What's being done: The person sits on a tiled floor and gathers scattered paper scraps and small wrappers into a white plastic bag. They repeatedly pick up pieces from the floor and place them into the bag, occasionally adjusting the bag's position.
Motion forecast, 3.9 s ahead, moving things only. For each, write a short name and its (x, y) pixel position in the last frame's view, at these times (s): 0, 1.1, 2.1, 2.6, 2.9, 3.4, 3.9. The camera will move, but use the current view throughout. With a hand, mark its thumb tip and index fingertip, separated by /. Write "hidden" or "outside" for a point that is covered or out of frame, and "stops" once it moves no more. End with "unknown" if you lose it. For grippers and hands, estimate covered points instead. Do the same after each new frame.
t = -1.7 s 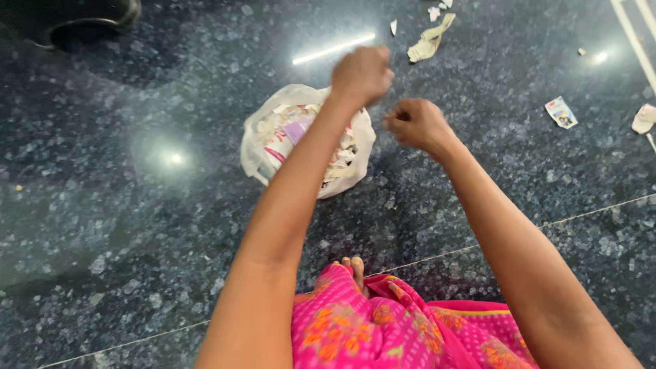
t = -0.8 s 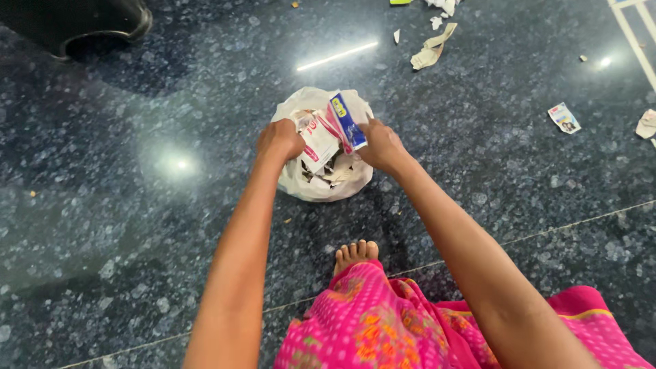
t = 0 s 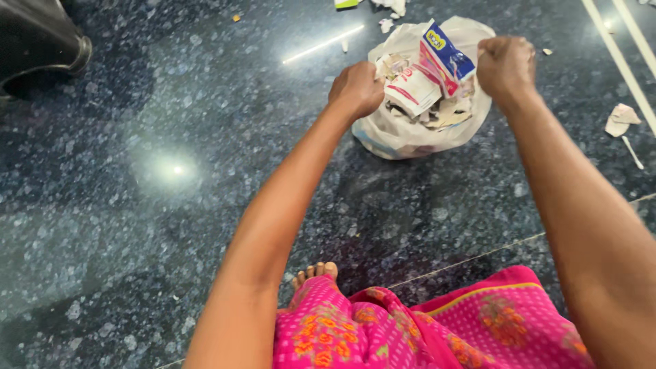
white plastic bag: (424, 90) (468, 41) (512, 29) stops
long beige paper strip: hidden hidden hidden (365, 85) (366, 95) outside hidden
left hand: (379, 82)/(373, 80) (396, 18)/(391, 21) (384, 51)/(381, 44) (381, 51)/(393, 43) (385, 47)/(380, 49) unknown
right hand: (484, 51)/(482, 45) (522, 30)/(541, 6) (401, 24)/(396, 3) (365, 106)/(369, 73) (372, 89)/(373, 69) outside outside

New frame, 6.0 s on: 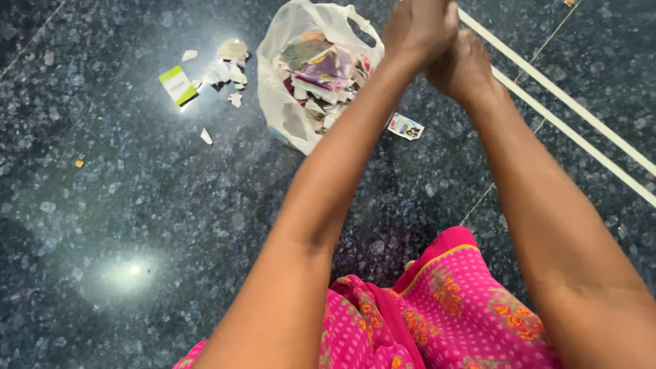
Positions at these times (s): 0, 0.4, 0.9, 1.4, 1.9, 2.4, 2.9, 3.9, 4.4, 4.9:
small blue and white sachet: (406, 127) (397, 117) (380, 98) (350, 63) (343, 160) (343, 160) (343, 160) (343, 160) (343, 160) hidden
crumpled pinkish-white paper: (474, 84) (474, 84) (474, 84) (474, 84) (474, 84) (474, 84) (465, 129) (478, 149) (472, 97) (390, 54)
white cotton swab: (493, 106) (493, 106) (493, 106) (493, 106) (493, 106) (493, 106) (493, 106) (487, 169) hidden hidden
left hand: (447, 9)/(437, 10) (418, 97)/(420, 85) (426, 82)/(422, 77) outside (438, 29)/(434, 22) (474, 105)/(476, 97) (460, 122)/(457, 116) (445, 131)/(446, 128) (473, 101)/(458, 82) unknown
right hand: (431, 55)/(435, 55) (394, 126)/(395, 111) (413, 111)/(415, 108) (360, 40)/(361, 25) (448, 52)/(452, 37) (486, 134)/(502, 106) (460, 128)/(469, 122) (493, 146)/(496, 147) (469, 109)/(469, 112) (392, 28)/(396, 43)

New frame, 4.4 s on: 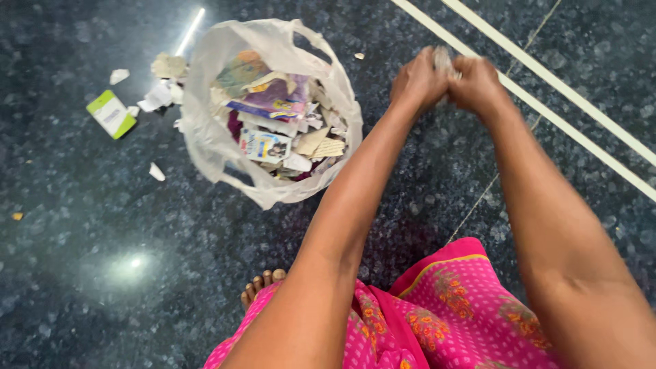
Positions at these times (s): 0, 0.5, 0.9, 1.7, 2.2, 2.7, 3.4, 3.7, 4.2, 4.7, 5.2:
white plastic bag: (272, 111) (272, 111) (272, 111) (318, 108) (316, 98) (316, 98) (316, 98) (316, 98) (316, 98) (316, 98) (328, 61)
crumpled pinkish-white paper: (445, 64) (348, 24) hidden hidden hidden hidden hidden hidden hidden hidden hidden
green and white tag: (112, 114) (112, 114) (112, 114) (112, 114) (112, 114) (112, 122) (112, 131) (112, 134) (102, 45) (262, 45) (247, 63)
right hand: (445, 77)/(445, 80) outside/(356, 11) (314, 35)/(313, 3) (276, 53)/(263, 21) (237, 105)/(226, 84) (210, 116)/(201, 98) (198, 151)/(192, 144) (198, 151)/(183, 139) (219, 51)/outside (328, 55)/(321, 20) (340, 63)/(340, 11)

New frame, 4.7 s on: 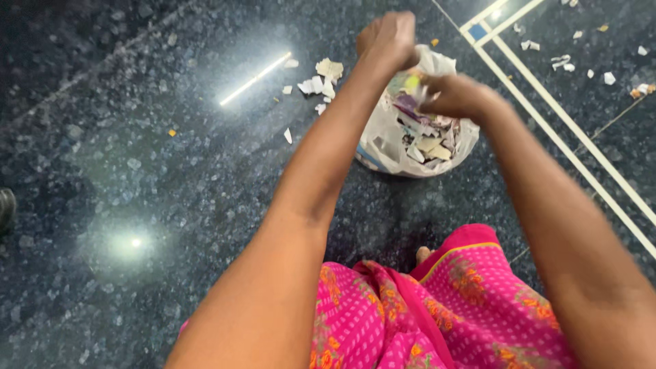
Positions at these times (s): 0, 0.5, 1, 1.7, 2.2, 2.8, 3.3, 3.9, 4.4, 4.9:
white plastic bag: (418, 118) (420, 115) (405, 109) (416, 104) (416, 101) (405, 98) (418, 103) (416, 105) (419, 113) (412, 115)
green and white tag: (414, 86) (444, 89) stops
left hand: (406, 48)/(402, 38) (427, 71)/(429, 46) (417, 35)/(420, 41) (392, 113)/(365, 109) (403, 117)/(400, 120) (374, 79)/(366, 86) (405, 69)/(405, 55) (395, 129)/(394, 123) (384, 128)/(383, 126) (390, 120)/(388, 97)
right hand: (420, 111)/(421, 84) (421, 121)/(434, 82) (387, 140)/(384, 106) (398, 120)/(405, 102) (374, 150)/(377, 151) (403, 92)/(405, 85) (397, 123)/(401, 96) (408, 128)/(414, 99) (416, 134)/(427, 101) (404, 130)/(406, 95)

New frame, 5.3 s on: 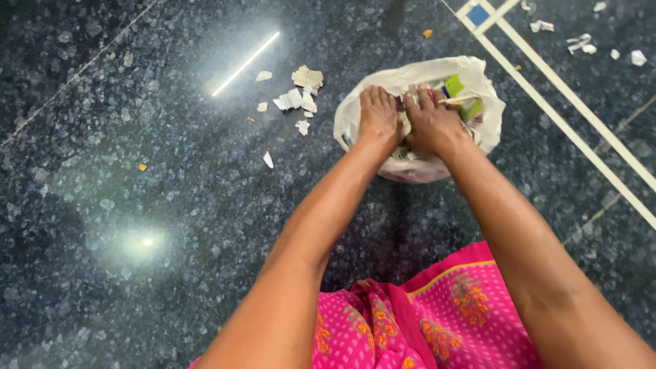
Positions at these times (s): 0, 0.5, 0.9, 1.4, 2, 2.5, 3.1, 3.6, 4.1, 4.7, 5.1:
white plastic bag: (420, 117) (416, 119) (422, 115) (432, 120) (433, 115) (372, 82) (403, 78) stops
folded white paper scrap: (288, 99) (288, 99) (288, 99) (288, 99) (288, 99) (288, 99) (288, 99) (307, 134) (311, 110) (406, 36) (419, 27)
left hand: (395, 117)/(388, 94) (451, 118)/(453, 93) (440, 143)/(455, 114) (447, 98)/(445, 72) (390, 56)/(379, 67) (318, 23)/(316, 35) (285, 78)/(287, 83) (303, 119)/(302, 118) (316, 92)/(321, 104) (402, 2)/(406, 7) (399, 1)/(404, 18)
right hand: (407, 136)/(406, 96) (467, 85)/(490, 50) (509, 55)/(507, 57) (468, 93)/(503, 60) (493, 68)/(505, 61) (462, 18)/(467, 42) (357, 79)/(347, 67) (317, 153)/(316, 141) (324, 131)/(315, 105) (408, 57)/(399, 51) (421, 47)/(423, 23)

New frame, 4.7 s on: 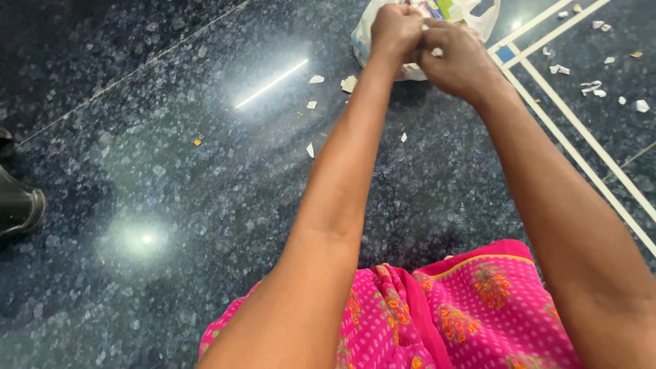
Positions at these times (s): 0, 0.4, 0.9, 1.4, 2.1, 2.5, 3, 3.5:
folded white paper scrap: (424, 27) (436, 21) (433, 38) hidden hidden hidden hidden hidden
torn beige paper scrap: (348, 84) (348, 84) (348, 84) (348, 84) (348, 84) (358, 110) (356, 64) hidden
right hand: (423, 53)/(416, 49) (435, 48)/(438, 30) (425, 69)/(429, 46) (415, 46)/(422, 21) (365, 136)/(365, 120) (366, 136)/(364, 129) (369, 77)/(358, 69) (450, 24)/outside

